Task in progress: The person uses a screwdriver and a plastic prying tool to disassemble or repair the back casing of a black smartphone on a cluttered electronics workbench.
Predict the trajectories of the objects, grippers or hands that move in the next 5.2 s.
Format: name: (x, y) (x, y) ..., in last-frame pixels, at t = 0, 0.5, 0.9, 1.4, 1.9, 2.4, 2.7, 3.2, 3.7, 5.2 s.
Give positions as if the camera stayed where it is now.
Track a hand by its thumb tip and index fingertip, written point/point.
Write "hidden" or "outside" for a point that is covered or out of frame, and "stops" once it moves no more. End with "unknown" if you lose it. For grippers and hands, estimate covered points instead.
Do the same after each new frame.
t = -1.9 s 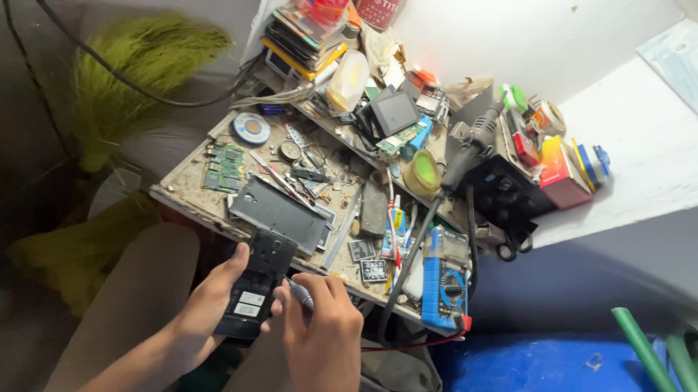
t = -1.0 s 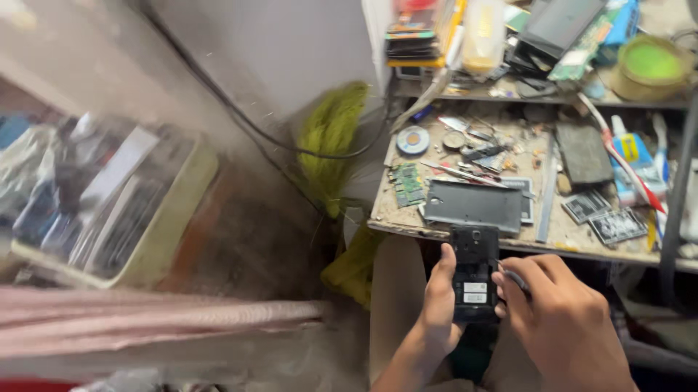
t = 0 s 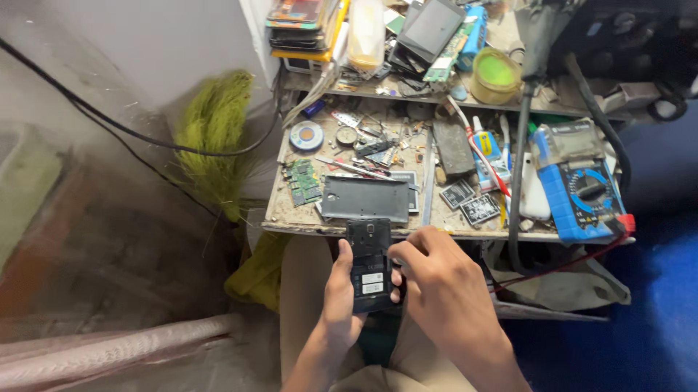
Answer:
black smartphone without back cover: (371, 267) (370, 267) (368, 268) (370, 267) (369, 267) (368, 267) (369, 266) (368, 266) (371, 261) (375, 252)
small gray screwdriver: (399, 262) (419, 257) (405, 262) (397, 266) (417, 261) (400, 264) (402, 262) (400, 263) (407, 256) (412, 252)
left hand: (340, 241)/(388, 252) (338, 241)/(389, 252) (337, 244)/(384, 251) (340, 244)/(384, 253) (338, 243)/(388, 255) (335, 242)/(385, 253) (338, 244)/(384, 248) (337, 242)/(385, 250) (340, 235)/(389, 251) (345, 233)/(384, 230)
right hand: (401, 273)/(398, 252) (404, 259)/(409, 253) (388, 267)/(399, 251) (395, 273)/(388, 257) (397, 254)/(411, 248) (407, 276)/(391, 251) (379, 265)/(397, 243) (394, 270)/(392, 252) (397, 260)/(402, 249) (398, 251)/(405, 236)

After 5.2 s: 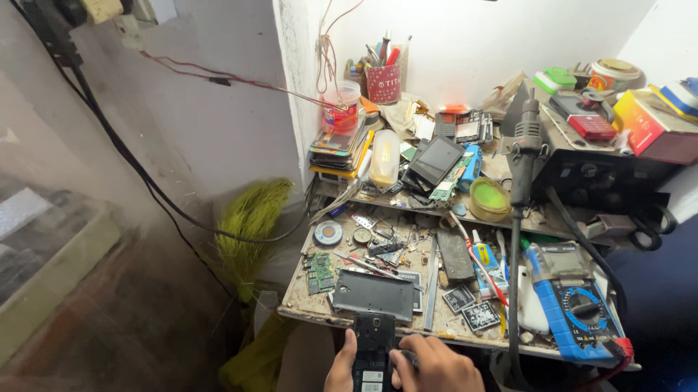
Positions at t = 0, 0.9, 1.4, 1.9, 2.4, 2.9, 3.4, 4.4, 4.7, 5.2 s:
black smartphone without back cover: (373, 355) (370, 342) (367, 340) (371, 329) (370, 323) (372, 325) (368, 334) (370, 354) stops
small gray screwdriver: (408, 357) (404, 352) (398, 353) hidden hidden hidden hidden (397, 349) (408, 347) (394, 350)
left hand: (346, 331)/(383, 332) (345, 323)/(373, 321) (347, 320)/(372, 319) (344, 315)/(370, 314) (344, 313)/(369, 313) (343, 313)/(369, 313) (343, 319)/(369, 318) (339, 328)/(383, 337) (340, 323)/(387, 343) (340, 323)/(375, 325)
right hand: (395, 355)/(402, 340) (395, 351)/(401, 340) (383, 347)/(399, 335) (389, 344)/(387, 340) (399, 337)/(397, 332) (397, 337)/(394, 330) (389, 352)/(378, 341) (395, 360)/(395, 337) (395, 344)/(403, 330) (376, 353)/(392, 329)

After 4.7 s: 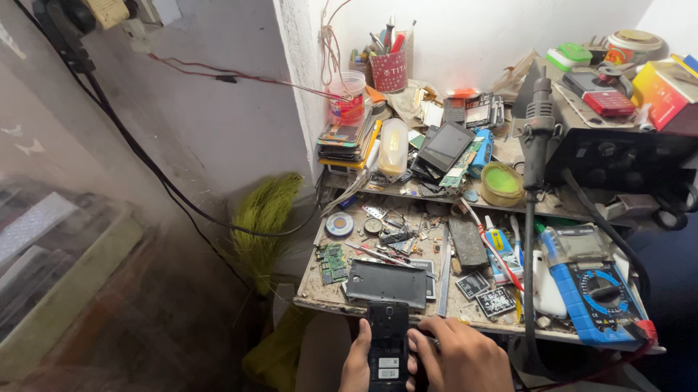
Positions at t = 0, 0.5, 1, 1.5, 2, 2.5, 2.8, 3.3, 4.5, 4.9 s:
small gray screwdriver: (430, 341) (416, 344) (409, 346) (427, 340) (410, 346) stops
left hand: (360, 317)/(408, 336) (360, 317)/(395, 318) (355, 321)/(397, 328) (355, 321)/(403, 332) (360, 322)/(394, 326) (356, 320)/(398, 331) (354, 318)/(397, 333) stops
right hand: (417, 337)/(425, 324) (398, 346)/(413, 323) (408, 356)/(401, 327) (412, 335)/(418, 323) (405, 357)/(403, 312) (419, 355)/(410, 311) (404, 348)/(418, 315) (417, 360)/(406, 323) (396, 348)/(405, 340) (396, 349)/(405, 341)

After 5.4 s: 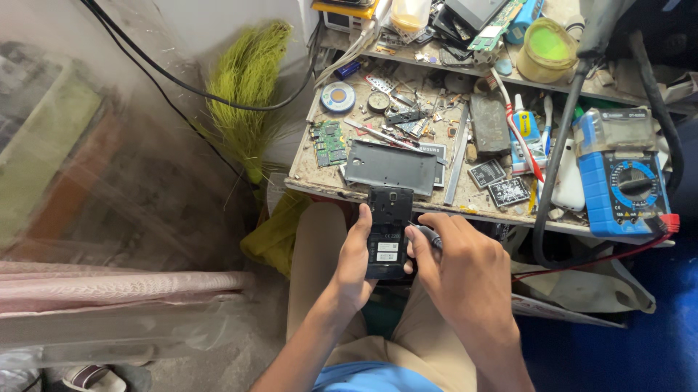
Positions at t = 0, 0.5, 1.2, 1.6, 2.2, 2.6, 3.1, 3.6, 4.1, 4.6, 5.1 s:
right hand: (412, 234)/(422, 231) (432, 247)/(415, 238) (421, 240)/(419, 235) (418, 221)/(426, 229) (413, 235)/(418, 208) (424, 221)/(431, 207) (428, 240)/(422, 217) (415, 230)/(426, 225) (438, 250)/(419, 215) (425, 226)/(441, 222) (417, 238)/(440, 210)

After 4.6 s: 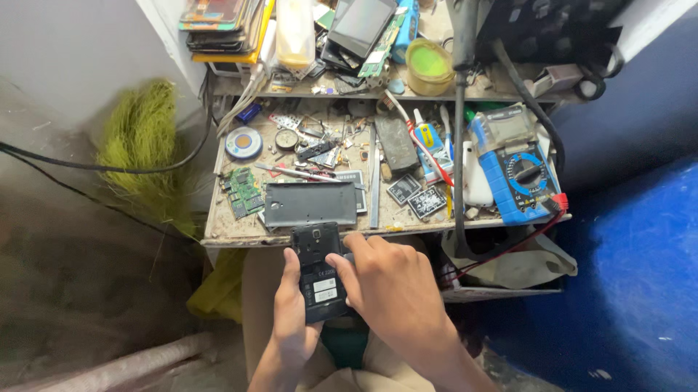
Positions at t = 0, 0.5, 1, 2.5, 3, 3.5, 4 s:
small gray screwdriver: (349, 258) (349, 262) (361, 264) hidden (334, 265) (336, 265) hidden
left hand: (286, 253)/(326, 251) (289, 254)/(332, 256) (288, 254)/(338, 259) (290, 255)/(326, 253) stops
right hand: (338, 262)/(354, 254) (329, 279)/(347, 245) (334, 260)/(351, 262) (332, 273)/(331, 259) (320, 272)/(329, 254) (328, 270)/(334, 257) (336, 282)/(325, 263)

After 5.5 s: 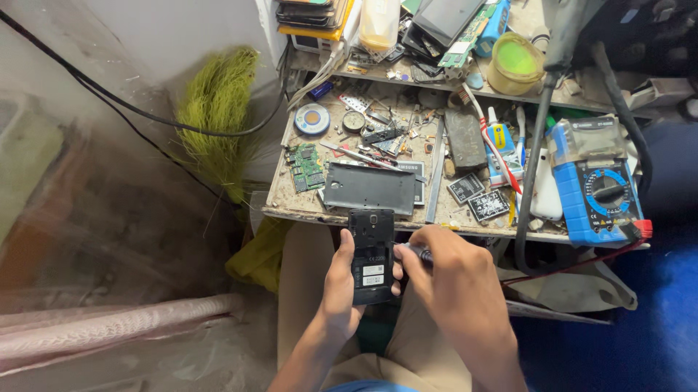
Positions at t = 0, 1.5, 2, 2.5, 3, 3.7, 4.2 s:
small gray screwdriver: (420, 253) (406, 247) (409, 247) (412, 246) (403, 244) (389, 241) (397, 251)
right hand: (400, 252)/(416, 248) (389, 251)/(403, 235) (404, 258)/(404, 248) (391, 246)/(412, 249) (401, 268)/(393, 244) (390, 250)/(400, 239) (385, 263)/(396, 233)

